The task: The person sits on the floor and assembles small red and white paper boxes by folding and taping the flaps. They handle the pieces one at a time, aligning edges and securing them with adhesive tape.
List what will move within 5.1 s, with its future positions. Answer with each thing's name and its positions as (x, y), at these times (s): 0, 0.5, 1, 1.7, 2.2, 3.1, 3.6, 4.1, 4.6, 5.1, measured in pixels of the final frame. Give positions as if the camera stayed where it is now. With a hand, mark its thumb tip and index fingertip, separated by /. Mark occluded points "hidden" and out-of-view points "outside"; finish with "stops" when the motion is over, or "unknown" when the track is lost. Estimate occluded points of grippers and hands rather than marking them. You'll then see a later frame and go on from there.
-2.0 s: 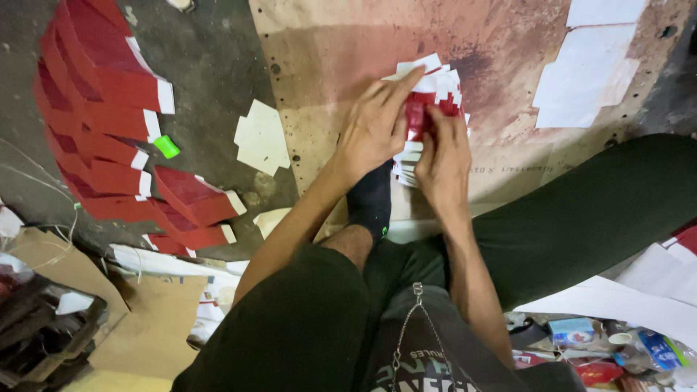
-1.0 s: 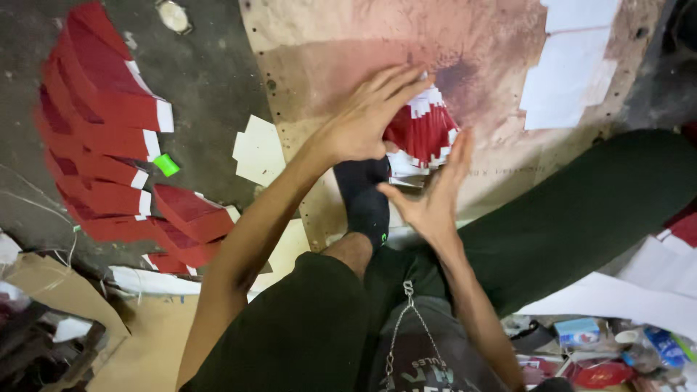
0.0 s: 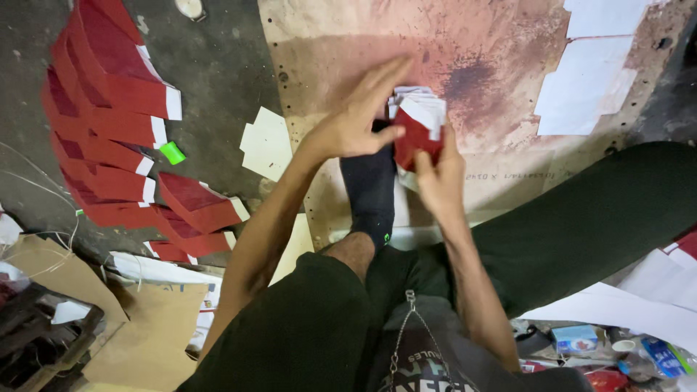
stack of red and white paper box blanks: (418, 128) (424, 93) (413, 113) (439, 95) (419, 125) (423, 94) (411, 139) (406, 103) (404, 116) (388, 112)
left hand: (397, 142)/(416, 73) (384, 102)/(377, 71) (408, 126)/(409, 119) (424, 129)/(423, 99) (434, 147)/(414, 69) (420, 130)/(425, 84) (405, 143)/(404, 103) (395, 141)/(378, 72) (419, 151)/(389, 80) (383, 123)/(387, 106)
right hand: (415, 154)/(429, 120) (422, 118)/(471, 57) (430, 114)/(437, 97) (442, 127)/(489, 74) (439, 156)/(458, 79) (409, 156)/(448, 98) (459, 76)/(444, 56) (487, 116)/(461, 67) (436, 125)/(460, 64) (407, 139)/(449, 88)

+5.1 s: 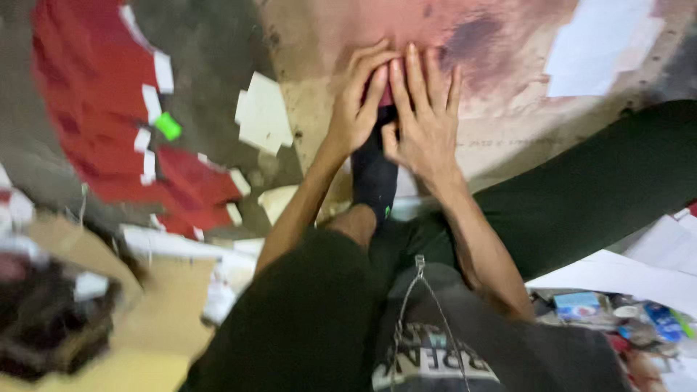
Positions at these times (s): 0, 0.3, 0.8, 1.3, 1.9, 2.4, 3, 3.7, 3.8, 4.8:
stack of red and white paper box blanks: (390, 87) (400, 87) (389, 73) (403, 92) (398, 87) (394, 95) (422, 97) (414, 99) (401, 112) (414, 95)
left hand: (385, 99)/(389, 80) (399, 100)/(382, 49) (390, 64)/(389, 39) (393, 69)/(393, 50) (397, 97)/(396, 75) (393, 108)/(394, 77) (403, 96)/(409, 73) (401, 104)/(408, 78) (401, 105)/(408, 78) (403, 94)/(404, 62)
right hand: (409, 117)/(455, 59) (414, 103)/(452, 53) (421, 91)/(423, 40) (410, 105)/(460, 52) (415, 104)/(421, 76) (423, 110)/(429, 73) (431, 91)/(436, 62) (424, 92)/(438, 56) (425, 93)/(428, 61) (459, 67)/(468, 32)

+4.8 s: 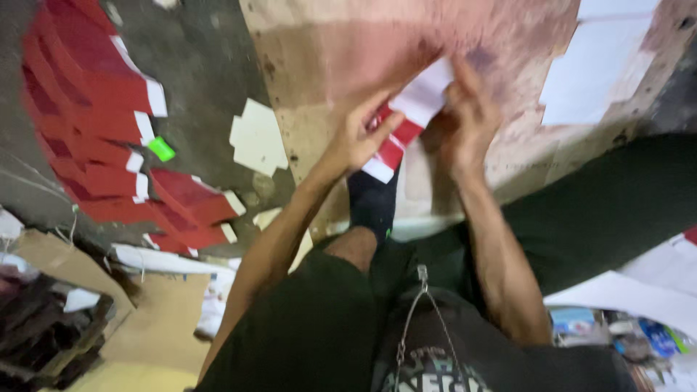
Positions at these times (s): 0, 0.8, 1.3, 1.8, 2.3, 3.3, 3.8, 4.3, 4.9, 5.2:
stack of red and white paper box blanks: (407, 118) (427, 63) outside outside outside outside outside outside outside outside
left hand: (396, 116)/(397, 85) (365, 101)/(396, 63) outside outside (525, 12)/outside (521, 7)/outside outside outside outside (515, 3)/outside
right hand: (451, 91)/(460, 58) (471, 53)/outside (534, 13)/outside (518, 18)/outside (554, 5)/outside (542, 2)/(556, 1) outside outside (540, 0)/(554, 1) (548, 3)/outside

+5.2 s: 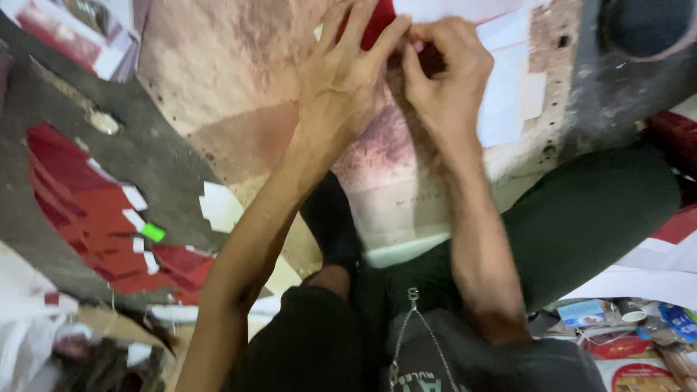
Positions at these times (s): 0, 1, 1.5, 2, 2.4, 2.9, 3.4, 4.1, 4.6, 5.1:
stack of red and white paper box blanks: (397, 16) (402, 19) (391, 17) (384, 15) (409, 19) (374, 21) (410, 35) (379, 18) (392, 30) (369, 36)
round dark rubbing tool: (647, 20) (576, 16) (525, 14) outside outside (409, 42) (527, 17) (412, 18) (510, 5) (414, 17)
left hand: (377, 61)/(404, 11) (377, 62)/(395, 18) (396, 49)/outside (402, 59)/outside (390, 53)/outside (396, 60)/outside (408, 97)/(388, 32) (395, 60)/outside (393, 56)/outside (393, 50)/outside
right hand: (410, 51)/(420, 46) outside (473, 4)/outside (435, 26)/outside outside (396, 56)/(412, 12) (493, 53)/(524, 33) (411, 52)/outside (481, 4)/outside (391, 26)/outside

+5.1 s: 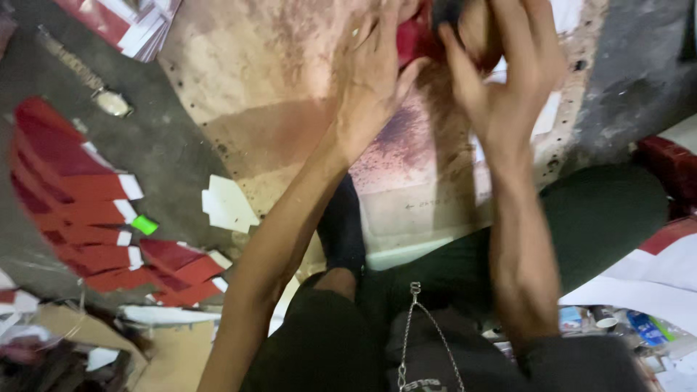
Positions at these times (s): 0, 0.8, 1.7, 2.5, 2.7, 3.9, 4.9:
stack of red and white paper box blanks: (414, 38) (452, 18) (506, 7) (404, 130) (353, 156) (347, 159) (348, 162)
round dark rubbing tool: (470, 24) (669, 24) (669, 24) (669, 24) (669, 24) hidden hidden
left hand: (434, 55)/outside (419, 32)/outside (469, 4)/outside (405, 156)/(399, 118) (349, 181)/(343, 151) (319, 170)/(341, 141) (360, 196)/(345, 156)
right hand: (449, 30)/outside (438, 60)/outside (481, 119)/(507, 76) (420, 142)/(425, 134) (366, 163)/(380, 167) (422, 109)/(427, 94) (384, 138)/(391, 123)

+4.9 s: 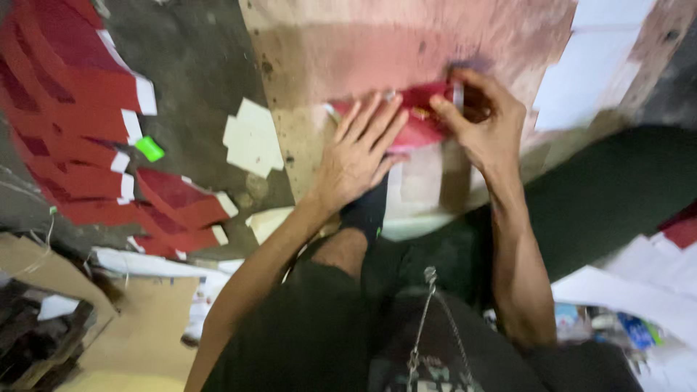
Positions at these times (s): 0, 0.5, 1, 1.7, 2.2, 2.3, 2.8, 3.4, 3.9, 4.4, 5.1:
left hand: (406, 157)/(405, 105) (405, 159)/(401, 107) (408, 160)/(402, 109) (405, 160)/(400, 114) (405, 165)/(399, 114) (407, 163)/(400, 114) (407, 164)/(399, 116) (400, 159)/(398, 113) (401, 160)/(397, 115) stops
right hand: (447, 95)/(458, 79) (446, 95)/(455, 82) (440, 100)/(453, 82) (440, 102)/(454, 84) (435, 104)/(445, 93) (432, 108)/(445, 95) (439, 105)/(449, 95) (435, 112)/(444, 107) (434, 100)/(446, 91) (432, 104)/(448, 87) (426, 102)/(443, 88)

